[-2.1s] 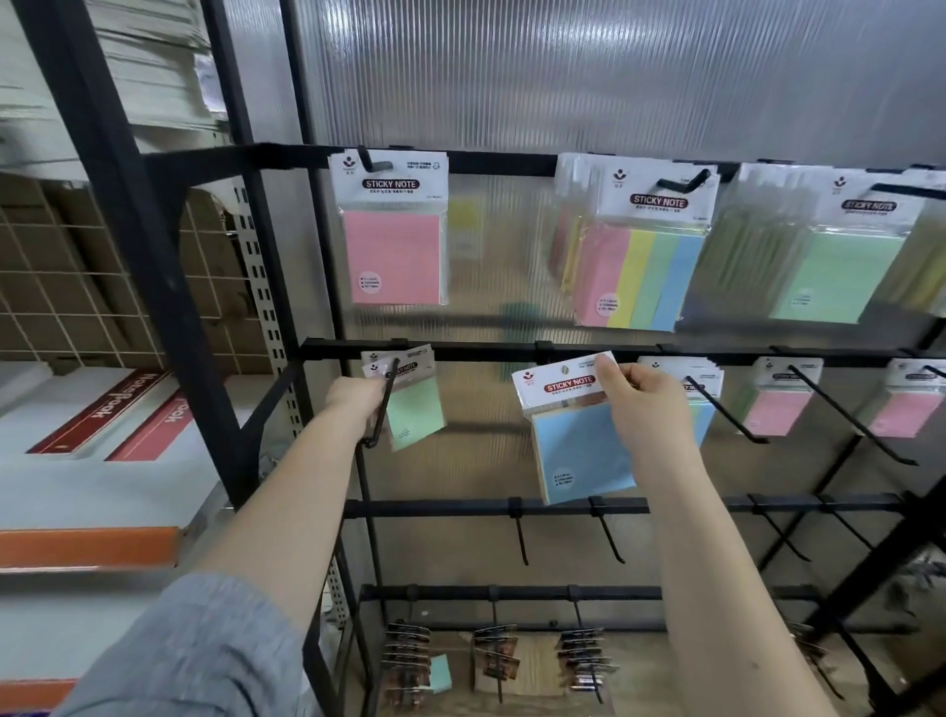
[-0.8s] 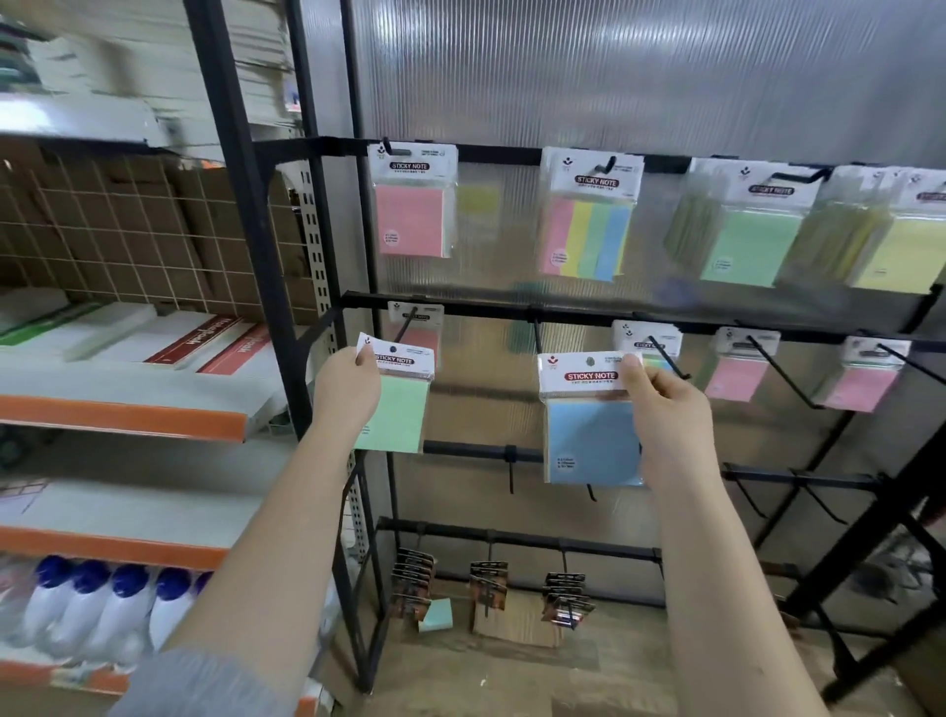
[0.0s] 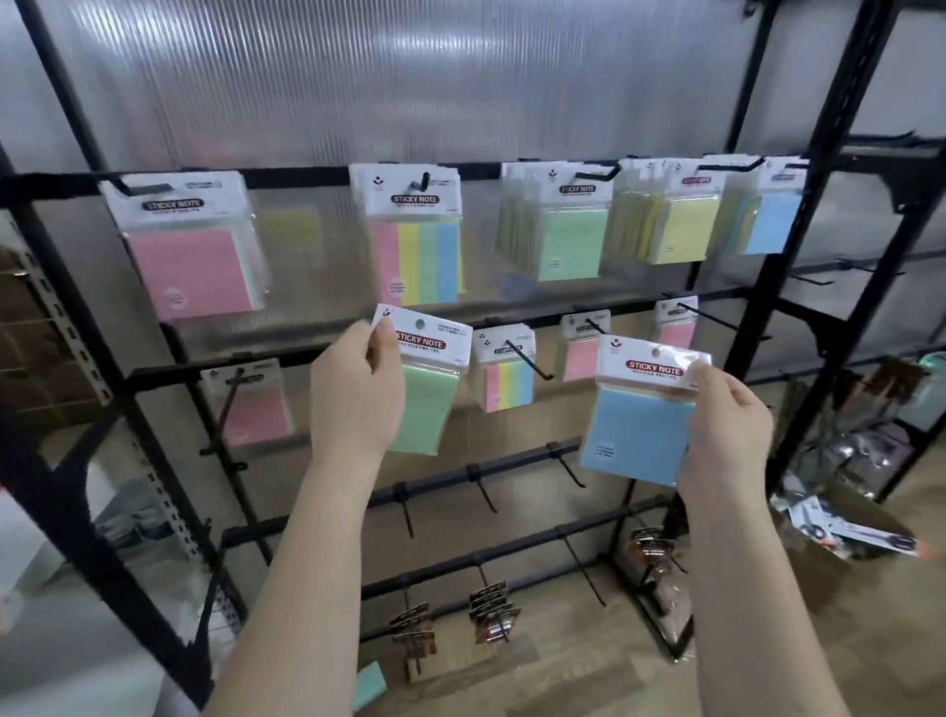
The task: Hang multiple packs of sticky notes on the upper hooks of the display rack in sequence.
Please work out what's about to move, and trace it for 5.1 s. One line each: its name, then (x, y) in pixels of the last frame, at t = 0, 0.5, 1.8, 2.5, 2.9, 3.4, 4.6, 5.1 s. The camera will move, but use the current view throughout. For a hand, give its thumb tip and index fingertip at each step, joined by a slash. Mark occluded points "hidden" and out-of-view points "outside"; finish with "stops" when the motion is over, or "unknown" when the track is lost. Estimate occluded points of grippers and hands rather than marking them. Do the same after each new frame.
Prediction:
green sticky note pack: (421, 381) (568, 331) (607, 231) (581, 224) stops
blue sticky note pack: (643, 412) (746, 371) (730, 317) (712, 314) (735, 318) (803, 283) (819, 206) (787, 213)
left hand: (380, 313)/(378, 370) (536, 269)/(532, 319) (577, 174)/(590, 213) (534, 223)/(530, 229) (538, 312)/(539, 320) (602, 313)/(597, 316) (640, 304)/(636, 306) (635, 299)/(635, 303)
right hand: (690, 364)/(676, 384) (785, 311)/(763, 331) (752, 262)/(735, 286) (737, 264)/(722, 283) (759, 269)/(750, 289) (828, 236)/(821, 248) (860, 155)/(852, 171) (823, 165)/(819, 180)

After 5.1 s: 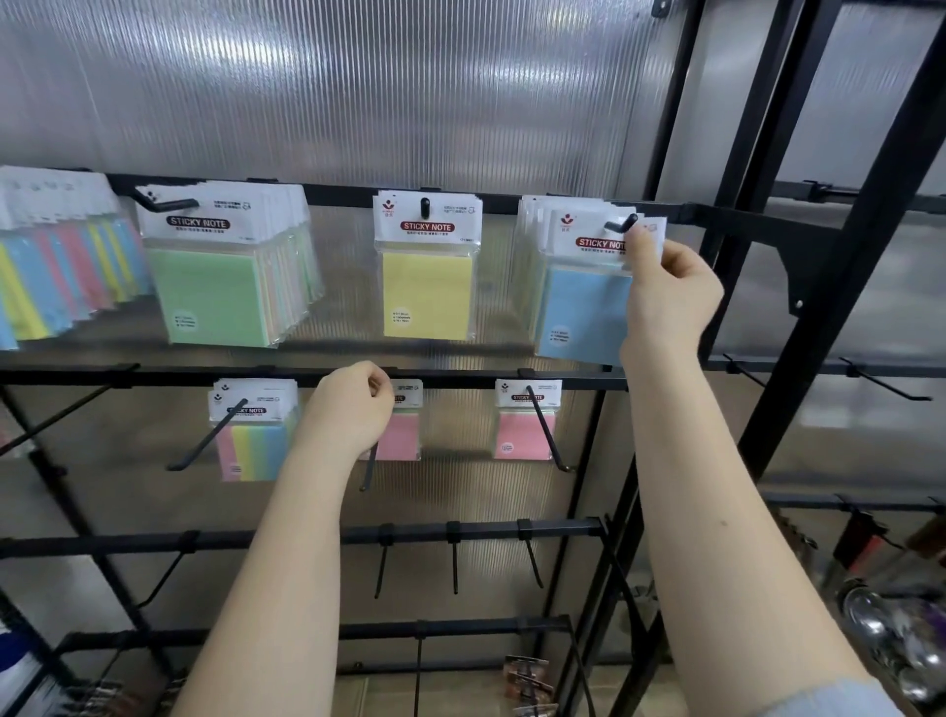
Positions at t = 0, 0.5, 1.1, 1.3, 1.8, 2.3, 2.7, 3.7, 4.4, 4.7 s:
pink sticky note pack: (526, 420) (526, 420) (525, 420) (524, 419) (519, 425) (539, 458) (572, 493) (588, 466) (578, 467) (575, 458)
pink sticky note pack: (399, 421) (399, 421) (399, 421) (399, 421) (399, 421) (399, 421) (399, 421) (394, 420) (398, 429) (383, 450)
left hand: (377, 376)/(389, 381) (372, 382)/(382, 386) (368, 402)/(378, 406) (355, 407)/(363, 410) (348, 412)/(358, 415) (351, 426)/(361, 429) (368, 430)/(378, 433) (361, 432)/(367, 437) (373, 401)/(388, 424) (354, 418)/(367, 434)
right hand: (635, 223)/(627, 245) (653, 239)/(642, 249) (550, 414)/(535, 411) (552, 413)/(542, 407) (535, 418)/(540, 427) (564, 436)/(571, 460) (588, 450)/(585, 477) (607, 405)/(601, 429) (591, 405)/(586, 431) (592, 401)/(592, 433)

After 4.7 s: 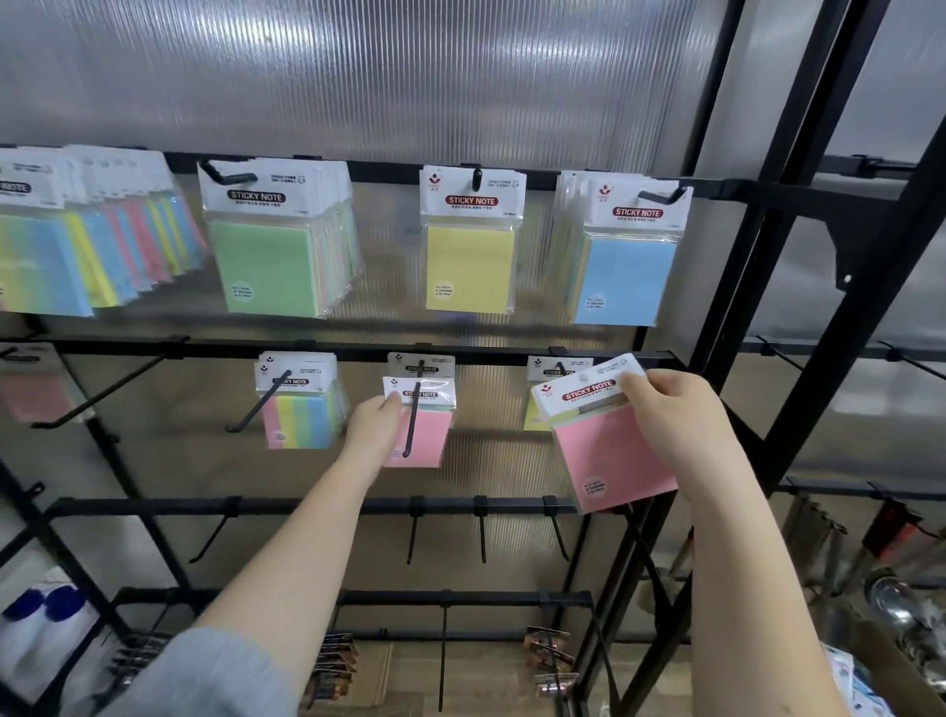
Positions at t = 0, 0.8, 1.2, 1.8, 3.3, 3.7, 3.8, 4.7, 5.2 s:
pink sticky note pack: (608, 433) (581, 401) (540, 404) (234, 486) outside outside outside outside outside
pink sticky note pack: (418, 423) (374, 471) (285, 505) outside outside outside outside outside outside
left hand: (392, 390)/(404, 407) (346, 401)/(348, 449) (228, 428)/(254, 457) outside outside outside outside outside outside
right hand: (631, 374)/(628, 406) (615, 341)/(596, 373) (565, 339)/(542, 369) (246, 410)/(225, 480) outside outside outside outside outside

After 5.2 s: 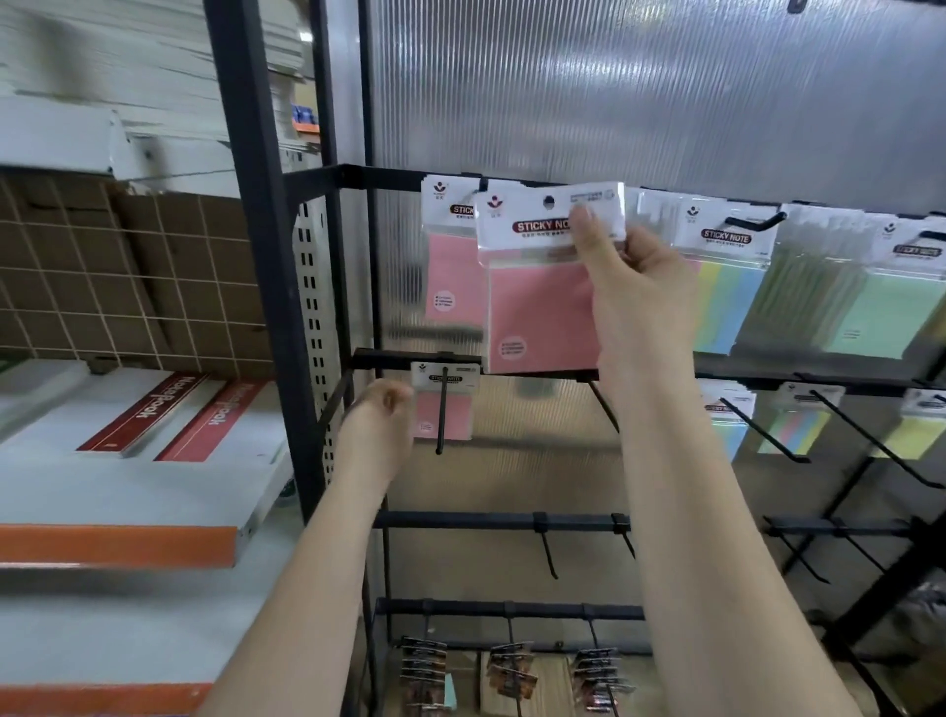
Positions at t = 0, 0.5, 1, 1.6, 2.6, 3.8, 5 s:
pink sticky note pack: (547, 278) (490, 250) (483, 258) (476, 255) stops
pink sticky note pack: (443, 402) (443, 402) (443, 402) (443, 402) (444, 422) (393, 445) (350, 414)
blue sticky note pack: hidden hidden hidden hidden hidden (448, 391) (470, 500)
left hand: (398, 386)/(406, 384) (390, 403)/(400, 399) (393, 391)/(406, 394) (398, 385)/(417, 397) (422, 388)/(435, 410) (375, 366)/(385, 400) (316, 333)/(317, 366)
right hand: (574, 203)/(567, 247) (509, 174)/(504, 219) (498, 189)/(525, 242) (549, 255)/(551, 260) (602, 368)/(595, 365) (460, 386)/(465, 391) (459, 422)/(480, 468)

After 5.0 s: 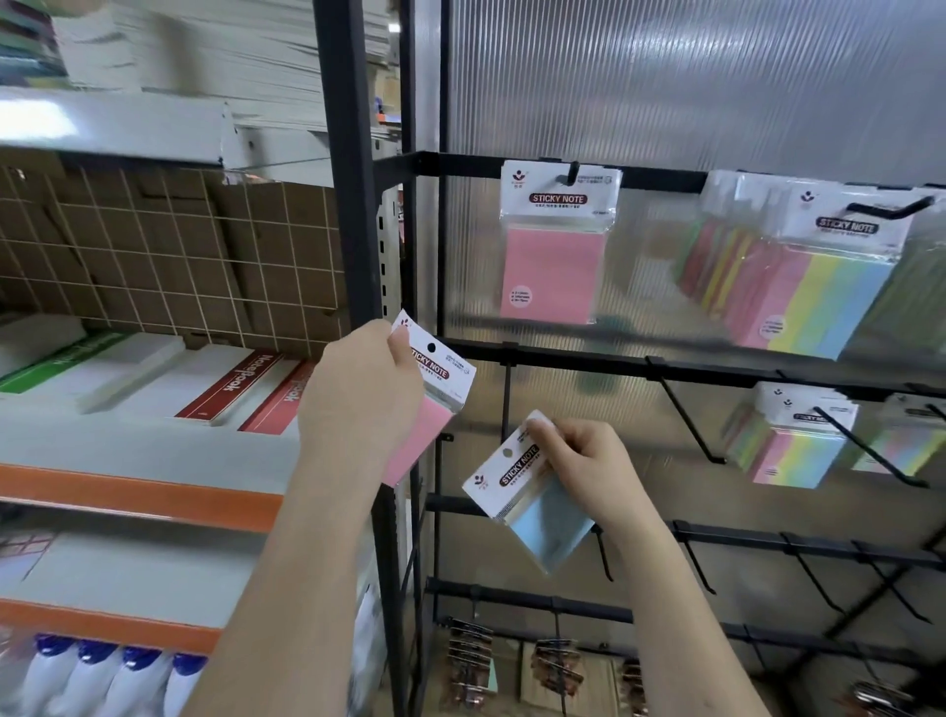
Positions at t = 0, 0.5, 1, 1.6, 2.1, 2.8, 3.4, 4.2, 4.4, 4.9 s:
pink sticky note pack: (420, 399) (486, 336) (549, 246) (554, 247) (568, 246) (553, 249) (553, 249) hidden hidden hidden
blue sticky note pack: (535, 494) (611, 447) (658, 442) (668, 449) (663, 453) (812, 555) outside outside outside outside
left hand: (394, 319)/(393, 351) (457, 251)/(460, 296) (534, 150)/(522, 202) (556, 160)/(519, 233) (545, 196)/(517, 191) (587, 379)/(590, 374) outside outside outside outside
right hand: (527, 414)/(545, 463) (633, 359)/(632, 415) (695, 350)/(671, 401) (713, 354)/(679, 405) (704, 358)/(692, 424) (930, 460)/(863, 532) outside outside outside outside

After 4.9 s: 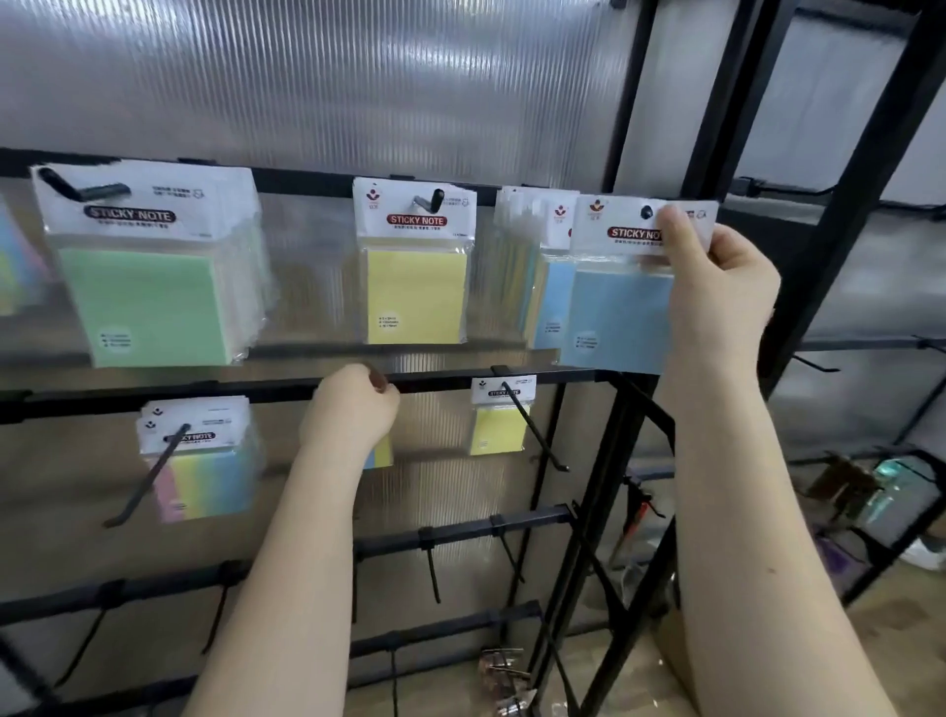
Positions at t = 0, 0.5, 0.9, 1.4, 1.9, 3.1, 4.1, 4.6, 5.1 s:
blue sticky note pack: (630, 285) (606, 286) (587, 278) stops
yellow sticky note pack: (501, 415) (501, 415) (501, 415) (501, 415) (499, 415) (577, 508) (696, 452) (720, 457) (732, 478)
blue sticky note pack: hidden hidden hidden hidden hidden (515, 419) (515, 415) (531, 447) (563, 510)
left hand: (387, 380)/(381, 398) (380, 383)/(377, 388) (368, 384)/(367, 388) (353, 401)/(361, 404) (313, 414)/(316, 417) (409, 419)/(414, 426) (493, 406)/(487, 409) (493, 413)/(505, 427) (512, 448)/(517, 483)
right hand: (667, 203)/(650, 240) (632, 215)/(634, 263) (631, 211)/(636, 215) (610, 361)/(586, 369) (529, 397)/(522, 401) (586, 441)/(589, 465) (715, 369)/(697, 408) (734, 370)/(710, 404) (753, 385)/(729, 408)

